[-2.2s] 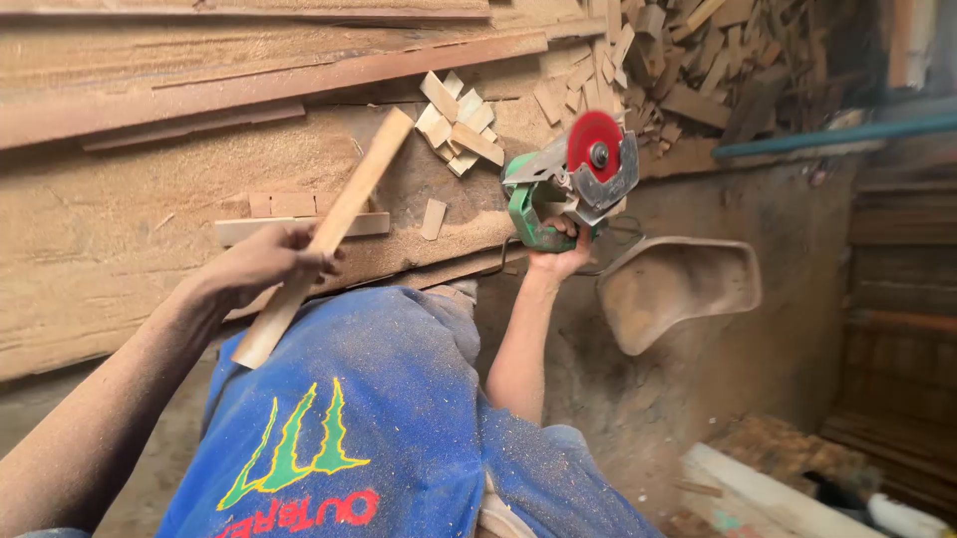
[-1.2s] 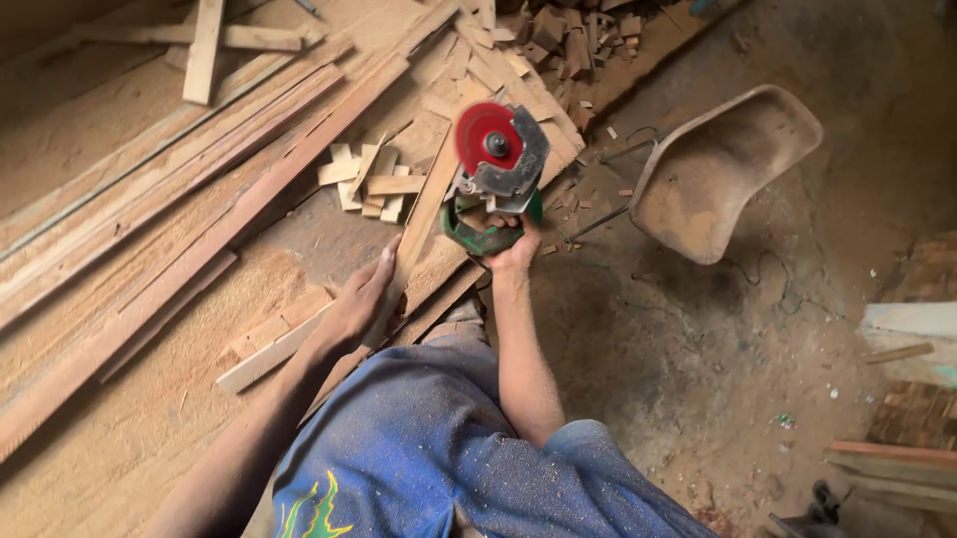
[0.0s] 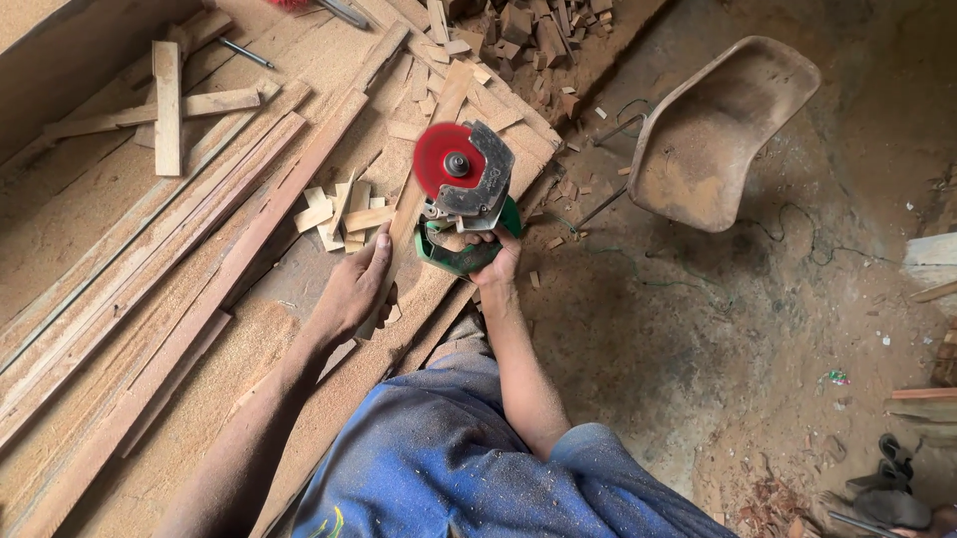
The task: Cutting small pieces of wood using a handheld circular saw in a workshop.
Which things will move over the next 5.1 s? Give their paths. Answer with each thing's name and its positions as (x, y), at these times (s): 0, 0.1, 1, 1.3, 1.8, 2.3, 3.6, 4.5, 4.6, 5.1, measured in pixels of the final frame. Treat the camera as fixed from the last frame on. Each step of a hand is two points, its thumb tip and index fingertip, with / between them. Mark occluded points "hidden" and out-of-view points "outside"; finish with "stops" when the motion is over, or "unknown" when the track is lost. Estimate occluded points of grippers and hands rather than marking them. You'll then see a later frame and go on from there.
light yellowish wood strip: (413, 202) (412, 201) (403, 229) (398, 232) (392, 251) (382, 272) (386, 257) (284, 323) (274, 322) (262, 336)
left hand: (386, 239)/(394, 229) (386, 240)/(394, 230) (381, 279)/(379, 252) (376, 291)/(372, 260) (370, 314)/(366, 282) (353, 343)/(352, 312) (367, 315)/(363, 283) (207, 436)/(231, 435) (201, 435)/(222, 452) (195, 446)/(214, 467)

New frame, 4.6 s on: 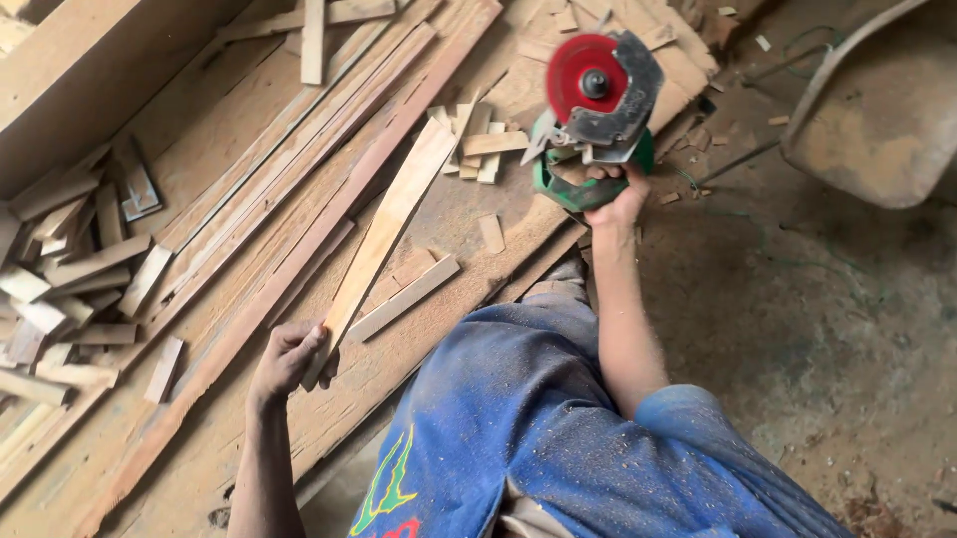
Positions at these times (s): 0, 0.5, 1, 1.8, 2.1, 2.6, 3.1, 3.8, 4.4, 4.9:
green circular saw with red blade: (598, 117) (600, 122) (580, 93) (485, 155) (481, 154) (481, 127) (651, 38) (660, 34) (639, 27) (626, 13)
light yellowish wood strip: (383, 239) (372, 251) (342, 190) (337, 210) (339, 213) (357, 253) (294, 245) stops
bunch of small pale wood offcuts: (476, 143) (476, 143) (476, 143) (476, 143) (476, 143) (476, 143) (476, 143) (476, 143) (476, 143) (423, 96)
left hand: (319, 328)/(335, 346) (315, 337)/(328, 358) (301, 241)/(307, 239) (324, 207)/(334, 207) (331, 209)/(337, 207) (359, 263)/(362, 267) (403, 225)/(390, 186) (333, 175)/(334, 158) unknown
right hand: (626, 155)/(623, 152) (633, 156)/(628, 158) (631, 116)/(622, 109) (512, 146)/(514, 111) (510, 141)/(512, 107) (521, 112)/(525, 87) (713, 37)/(703, 32) (725, 33)/(708, 23) (698, 26)/(688, 22) (686, 12)/(675, 13)

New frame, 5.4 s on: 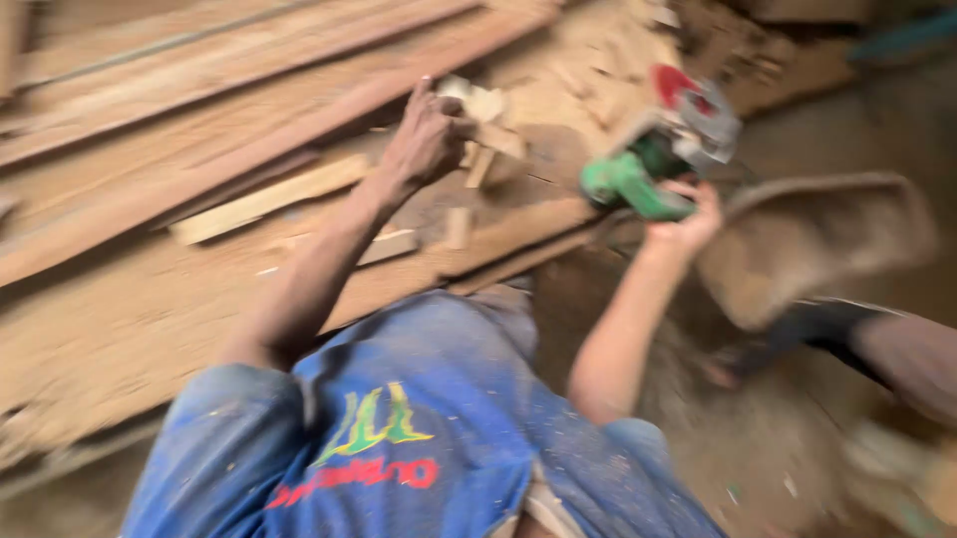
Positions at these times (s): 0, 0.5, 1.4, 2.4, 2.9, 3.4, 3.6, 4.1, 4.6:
green circular saw with red blade: (665, 149) (664, 168) (670, 176) (678, 204) (669, 209) (672, 187) (675, 200) (669, 188) (676, 181)
light yellowish wood strip: (272, 199) (272, 199) (272, 199) (272, 199) (272, 199) (272, 199) (225, 259) (293, 303) (304, 273)
short pale wood slat: (359, 253) (359, 253) (359, 253) (359, 253) (359, 253) (359, 253) (359, 253) (359, 253) (298, 331)
short pinkish wood piece: (316, 265) (316, 265) (316, 265) (316, 265) (316, 265) (316, 265) (316, 265) (325, 275) (334, 285)
bunch of small pale wood offcuts: (476, 127) (468, 148) (481, 142) (490, 187) (59, 119) hidden hidden hidden hidden
left hand: (455, 134)/(466, 134) outside (447, 176)/(434, 92) (500, 233)/(507, 189) (40, 122)/(36, 87) (100, 179)/(71, 160) (246, 256)/(256, 220) (310, 317)/(319, 271) (325, 311)/(317, 274)
right hand: (704, 182)/(699, 174) (707, 199)/(695, 192) (703, 212)/(702, 205) (709, 247)/(702, 243) (710, 248)/(702, 246) (707, 236)/(706, 246) (713, 236)/(709, 236) (718, 225)/(707, 220) (725, 218)/(715, 208)

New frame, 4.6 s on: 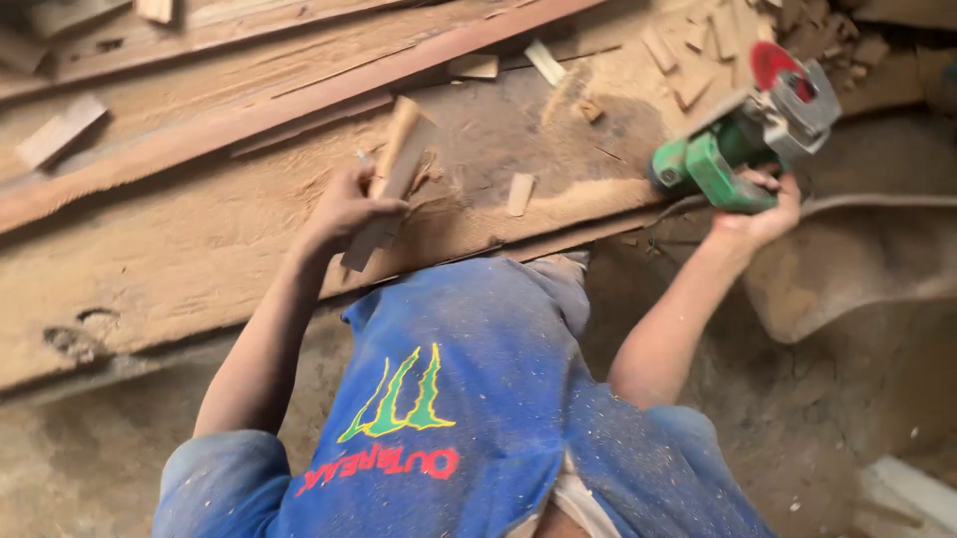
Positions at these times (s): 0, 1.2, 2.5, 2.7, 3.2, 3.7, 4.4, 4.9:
green circular saw with red blade: (748, 131) (738, 172) (729, 143) (730, 134) (733, 140) (745, 144) (739, 150) (744, 154)
light yellowish wood strip: (392, 167) hidden hidden hidden hidden hidden hidden outside
short pale wood slat: (377, 224) hidden hidden hidden hidden hidden hidden outside
long reddish-brown wood strip: (254, 117) (254, 117) (325, 124) (307, 128) (247, 163) (265, 154) (319, 118) (319, 118)
long pinkish wood strip: (194, 42) (194, 42) (194, 42) (194, 42) (194, 42) (194, 42) (194, 42) (232, 23)
left hand: (404, 209)/(399, 175) outside (419, 103)/(428, 78) (418, 97)/(418, 71) (406, 106)/(399, 83) (418, 108)/(409, 88) (323, 12)/(314, 15) (351, 10)/(320, 6)
right hand: (793, 172)/(784, 162) (755, 229)/(751, 223) (740, 200)/(741, 187) (740, 192)/(737, 180) (747, 189)/(742, 181) (758, 190)/(755, 182) (752, 200)/(751, 193) (760, 206)/(756, 197)

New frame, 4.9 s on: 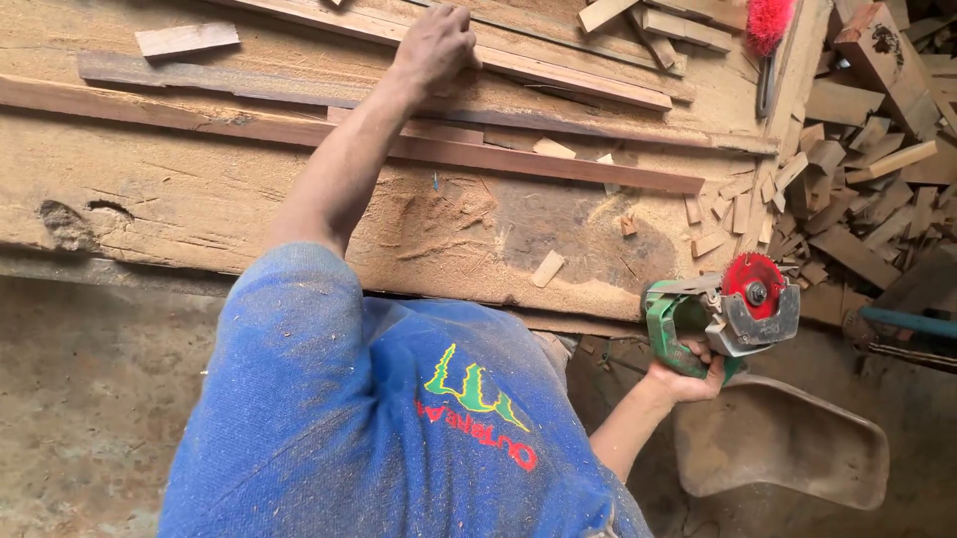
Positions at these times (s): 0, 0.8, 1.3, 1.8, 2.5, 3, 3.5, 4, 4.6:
green circular saw with red blade: (725, 311) (704, 306) (692, 314) (696, 306) (681, 283) (684, 292) (678, 285) stops
long pinkish wood strip: (396, 33) (365, 1) (368, 20) (420, 15) (468, 132) (500, 247) (545, 236) stops
left hand: (477, 67)/(455, 52) (469, 32)/(452, 8) (460, 50)/(442, 35) (438, 26)/(440, 10) (491, 176)/(497, 148) (557, 281)/(559, 258) (609, 273)/(615, 249) (607, 272)/(616, 244) (593, 274)/(599, 244)
right hand: (726, 356)/(724, 348) (701, 354)/(702, 344) (690, 360)/(690, 350) (697, 346)/(698, 333) (676, 327)/(678, 314) (677, 331)/(667, 323) (665, 320)/(662, 318) (662, 317)/(658, 315) (659, 316)/(653, 317)

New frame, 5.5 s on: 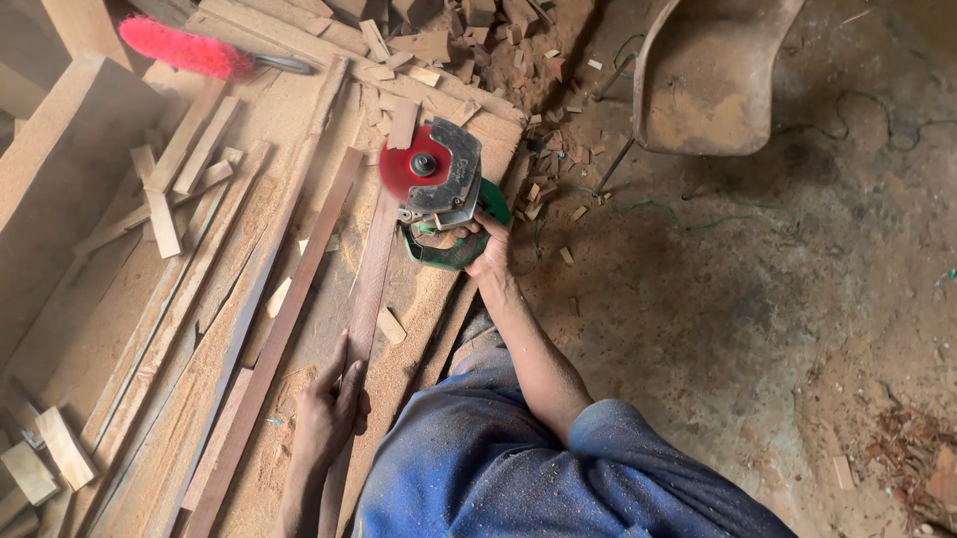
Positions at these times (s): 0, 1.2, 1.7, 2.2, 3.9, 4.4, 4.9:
green circular saw with red blade: (441, 191) (436, 162) (360, 230) (350, 249) (457, 134) (456, 131) (448, 160)
long pinkish wood strip: (356, 351) (275, 410) (223, 420) (224, 423) hidden hidden (258, 345)
left hand: (363, 366)/(347, 336) (268, 429)/(271, 406) (222, 427)/(230, 399) (224, 413)/(234, 385) unknown
right hand: (477, 209)/(480, 215) (480, 175)/(478, 171) (387, 219)/(366, 173) (363, 240)/(339, 196) (498, 151)/(491, 154) (498, 146)/(486, 141) (487, 173)/(478, 175)

